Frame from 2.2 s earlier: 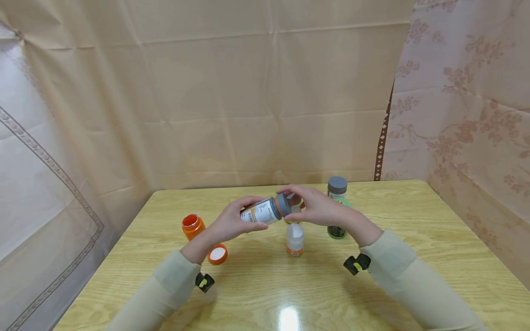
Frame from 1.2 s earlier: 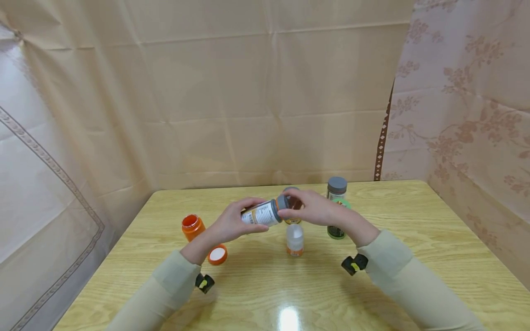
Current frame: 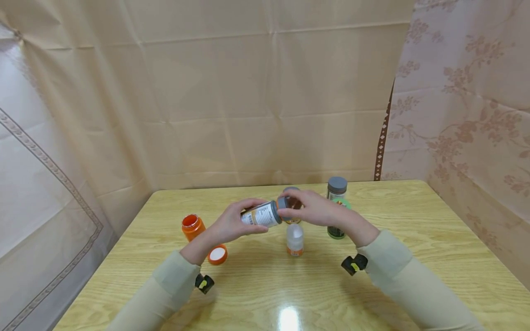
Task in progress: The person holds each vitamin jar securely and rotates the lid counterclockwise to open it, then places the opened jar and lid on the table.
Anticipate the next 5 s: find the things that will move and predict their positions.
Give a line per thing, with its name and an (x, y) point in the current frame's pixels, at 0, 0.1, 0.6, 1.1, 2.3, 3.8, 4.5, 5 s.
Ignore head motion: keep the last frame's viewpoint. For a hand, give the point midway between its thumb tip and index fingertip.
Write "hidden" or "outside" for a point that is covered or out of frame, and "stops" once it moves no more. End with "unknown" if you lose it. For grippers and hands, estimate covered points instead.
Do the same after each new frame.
gray vitamin jar with white and yellow label: (260, 215) (260, 215) (255, 214) (245, 213) (232, 211) stops
gray lid with orange rim: (283, 206) (283, 206) (283, 205) (277, 210) (242, 237) (239, 253) stops
left hand: (270, 216) (269, 216) (263, 214) (251, 212) (234, 208) (234, 210) (228, 201) (230, 195)
right hand: (278, 208) (278, 209) (280, 206) (275, 210) (243, 238) (242, 252) (247, 245) (266, 235)

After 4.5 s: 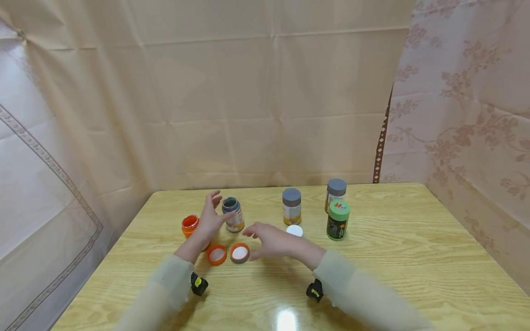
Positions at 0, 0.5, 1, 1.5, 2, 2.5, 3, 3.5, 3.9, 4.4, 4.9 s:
small white bottle with orange label: (295, 245) (295, 245) (295, 245) (295, 245) (295, 245) (295, 245) (295, 244) (295, 245) (293, 241) (282, 228) (271, 219)
small white bottle cap: (295, 231) (295, 231) (295, 231) (295, 231) (295, 231) (295, 231) (294, 233) (294, 233) (293, 228) (285, 217) (284, 212)
left hand: (228, 201) (230, 195) (247, 200) (269, 215) (287, 227) (294, 233) (296, 239) (297, 241) (295, 238) (286, 226) (277, 220)
right hand: (247, 246) (266, 236) (295, 222) (317, 222) (335, 225) (345, 228) (350, 230) (348, 229) (340, 222) (327, 214) (314, 208)

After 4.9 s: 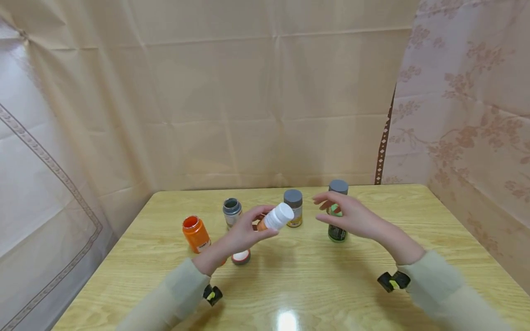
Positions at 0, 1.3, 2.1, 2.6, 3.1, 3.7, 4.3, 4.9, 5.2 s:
small white bottle cap: (285, 212) (293, 219) (292, 219) (293, 219) stops
right hand: (315, 209) (293, 221) (293, 221) (293, 218) (292, 222) (291, 220) (291, 222) stops

